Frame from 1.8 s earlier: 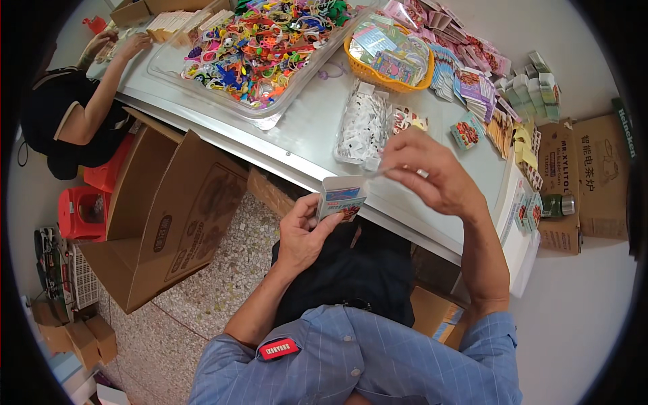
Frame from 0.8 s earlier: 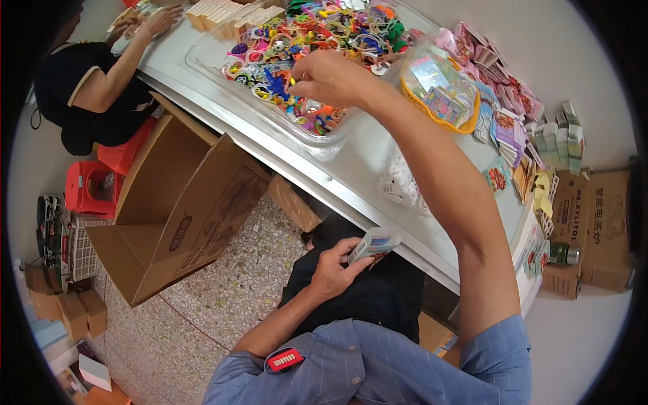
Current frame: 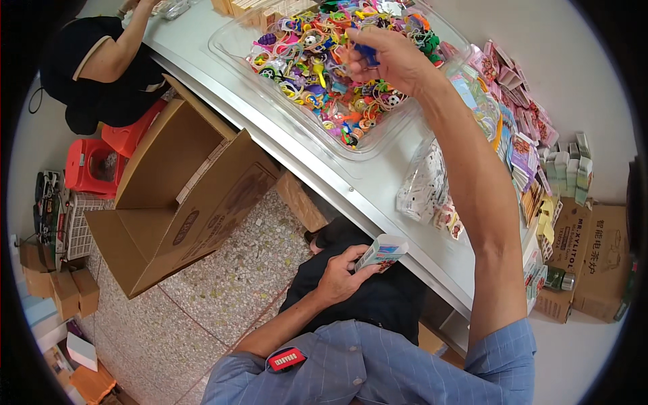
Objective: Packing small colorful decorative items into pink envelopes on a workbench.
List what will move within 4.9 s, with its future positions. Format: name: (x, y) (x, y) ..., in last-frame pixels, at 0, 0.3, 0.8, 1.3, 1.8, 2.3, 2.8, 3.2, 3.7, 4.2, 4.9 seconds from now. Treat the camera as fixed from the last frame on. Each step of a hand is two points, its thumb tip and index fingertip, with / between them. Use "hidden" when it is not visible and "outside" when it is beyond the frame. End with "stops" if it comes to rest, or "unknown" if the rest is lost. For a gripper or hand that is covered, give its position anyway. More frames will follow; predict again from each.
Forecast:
small teal printed box: (383, 253) (382, 252) (381, 251) (376, 245) (409, 263) (416, 278) (410, 284) (415, 282) (406, 300) (399, 297) (400, 297)
blue and orange plastic toy: (366, 51) (366, 63) (365, 82) (429, 63) (447, 265) (450, 293) (433, 294) (419, 282) (405, 299) hidden hidden
left hand: (376, 268)/(373, 250) (375, 268)/(373, 249) (374, 266)/(373, 248) (369, 265)/(367, 242) (400, 280)/(399, 255) (408, 293)/(410, 273) (408, 298)/(410, 278) (407, 297)/(410, 277) (396, 306)/(401, 293) (398, 292)/(403, 288) (395, 293)/(400, 284)
right hand: (351, 36)/(345, 47) (372, 55)/(385, 57) (360, 90)/(370, 79) (420, 78)/(422, 82) (445, 270)/(445, 260) (454, 297)/(457, 285) (441, 298)/(439, 288) (453, 291)/(458, 281) (417, 303)/(414, 293) (410, 298)/(409, 292) (410, 298)/(410, 290)

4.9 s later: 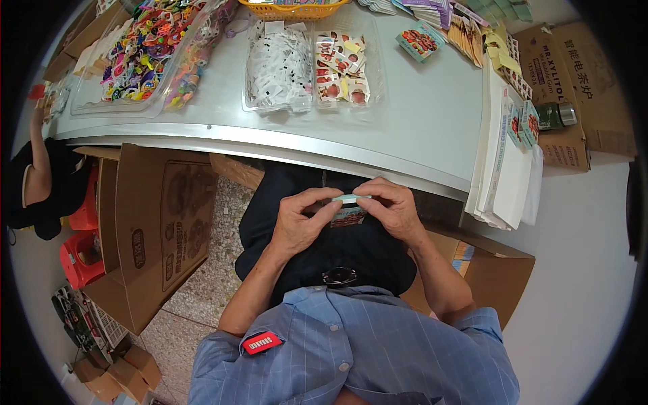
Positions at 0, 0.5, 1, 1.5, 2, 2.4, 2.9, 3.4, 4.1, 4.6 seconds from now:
small teal printed box: (349, 209) (346, 209) (346, 207) (348, 200) (456, 83) (466, 73) stops
small teal printed box: (419, 42) (419, 42) (419, 42) (419, 42) (419, 42) (418, 36) (428, 42) (300, 180) (313, 182) (310, 180)
left hand: (336, 206)/(339, 194) (336, 212)/(339, 199) (338, 211)/(338, 198) (334, 203)/(331, 183) (325, 186)/(324, 174) (331, 189)/(330, 179) (327, 195)/(324, 181) (302, 196)/(294, 169) (312, 197)/(304, 175) (310, 195)/(302, 175)
right hand: (362, 205)/(356, 195) (361, 207)/(355, 198) (357, 209)/(353, 198) (368, 207)/(372, 173) (462, 94)/(480, 87) (425, 40)/(420, 53) (428, 59)/(429, 56) (350, 172)/(354, 146) outside outside

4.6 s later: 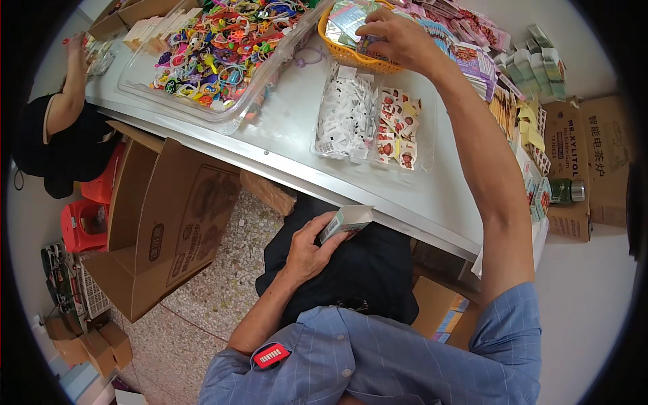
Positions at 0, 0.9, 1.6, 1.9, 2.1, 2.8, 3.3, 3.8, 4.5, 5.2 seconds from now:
small teal printed box: (346, 223) (339, 214) (357, 228) (359, 228) (352, 223) stops
colorful picture card: (373, 44) (425, 35) (375, 199) (364, 219) (354, 217) (356, 218) stops
small yellow-backed sticker: hidden hidden hidden hidden hidden (406, 114) (420, 122) (377, 217) hidden hidden
small white packet: hidden hidden hidden hidden hidden hidden hidden hidden (359, 135) (341, 126)
left hand: (343, 236)/(339, 216) (336, 230)/(329, 207) (348, 240)/(346, 213) stops
right hand: (372, 47)/(361, 31) (452, 35)/(450, 25) (402, 197)/(406, 184) (388, 212)/(388, 201) (392, 206)/(394, 188) (417, 123)/(420, 118) (430, 131)/(432, 131) (389, 222)/(389, 214) (362, 146)/(358, 130) (345, 134)/(350, 131)

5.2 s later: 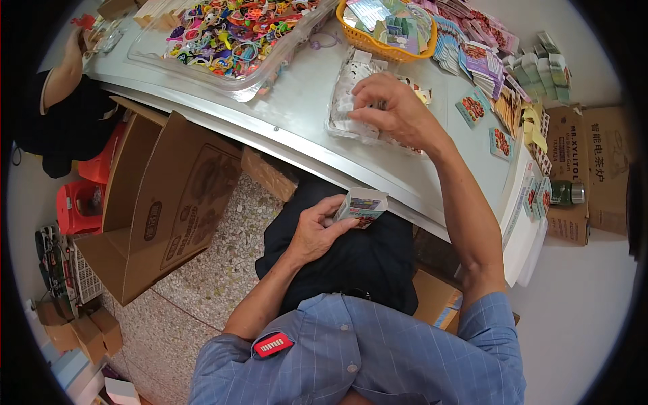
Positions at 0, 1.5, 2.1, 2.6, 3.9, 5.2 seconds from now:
small teal printed box: (361, 208) (343, 218) (344, 216) (342, 213) (336, 204) (336, 215)
colorful picture card: (364, 204) (343, 213) hidden hidden hidden hidden
small toy with gray loop: hidden hidden hidden (245, 24) (280, 5) (344, 208)
left hand: (353, 222)/(352, 198) (335, 231)/(335, 206) (338, 228)/(335, 206) (335, 225)/(334, 204) (331, 219)/(330, 197) (339, 229)/(336, 207)
right hand: (357, 115)/(362, 113) (369, 214)/(360, 206) (243, 46)/(256, 36) (245, 13)/(255, 16) (266, 24)/(272, 17) (351, 216)/(343, 199)

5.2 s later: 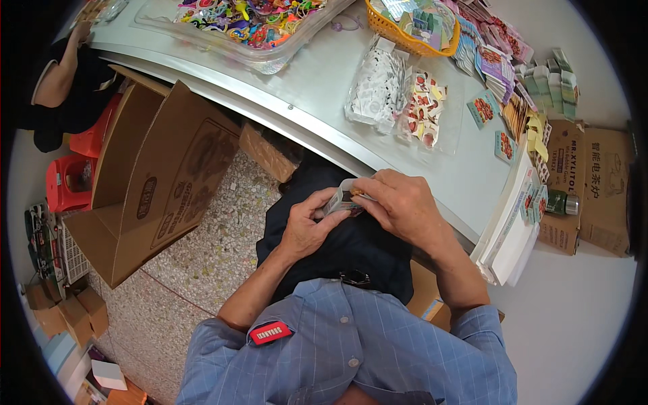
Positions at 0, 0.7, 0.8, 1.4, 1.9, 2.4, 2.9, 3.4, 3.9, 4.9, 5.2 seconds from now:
small teal printed box: (342, 200) (347, 199) (343, 202) (330, 201) (324, 203) (323, 208) (322, 210) (318, 212) (315, 212) (311, 242) (318, 241)
left hand: (344, 215)/(343, 192) (340, 213)/(338, 191) (334, 214)/(332, 192) (315, 191)/(322, 191) (316, 187)/(321, 180) (318, 190)/(322, 179) (320, 191)/(325, 183) (315, 193)/(320, 187) (312, 196)/(314, 189) (312, 229)/(318, 221) (320, 233)/(322, 220)
right hand: (362, 203)/(356, 186) (386, 192)/(382, 178) (371, 202)/(362, 191) (352, 193)/(340, 185) (347, 195)/(338, 184) (345, 208)/(339, 197) (345, 205)/(340, 195) (341, 205)/(337, 197) (337, 212)/(339, 196) (337, 236)/(334, 226) (341, 233)/(338, 224)

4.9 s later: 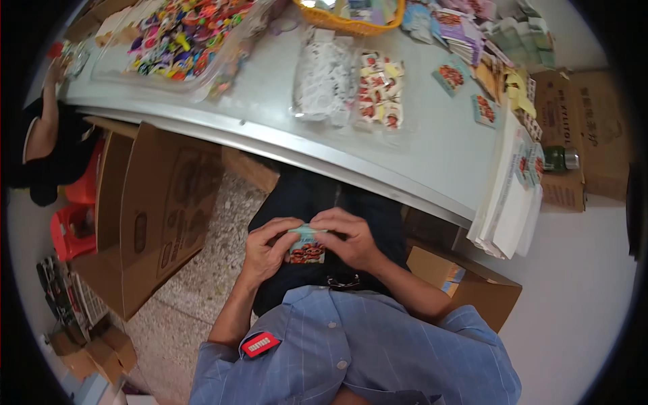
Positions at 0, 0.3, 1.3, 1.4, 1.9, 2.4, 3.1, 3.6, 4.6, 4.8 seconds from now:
small teal printed box: (305, 245) (311, 243) (311, 244) (328, 228) hidden hidden hidden (486, 143) stops
small teal printed box: (451, 76) (451, 76) (451, 76) (451, 76) (451, 76) (451, 76) (451, 76) (451, 71) (344, 188) (298, 190)
left hand: (295, 233)/(300, 225) (303, 236)/(303, 223) (302, 234)/(303, 220) (302, 229)/(299, 206) (308, 199)/(306, 193) (308, 199)/(308, 195) (303, 199)/(303, 195) (304, 198)/(304, 194) (348, 202)/(335, 159) (310, 200)/(302, 176)
right hand: (320, 236)/(314, 227) (324, 233)/(319, 224) (322, 234)/(316, 226) (346, 221)/(340, 213) (427, 98)/(429, 78) (376, 6)/outside outside (446, 60)/(474, 63) (376, 200)/(345, 156) (340, 205)/(334, 184)

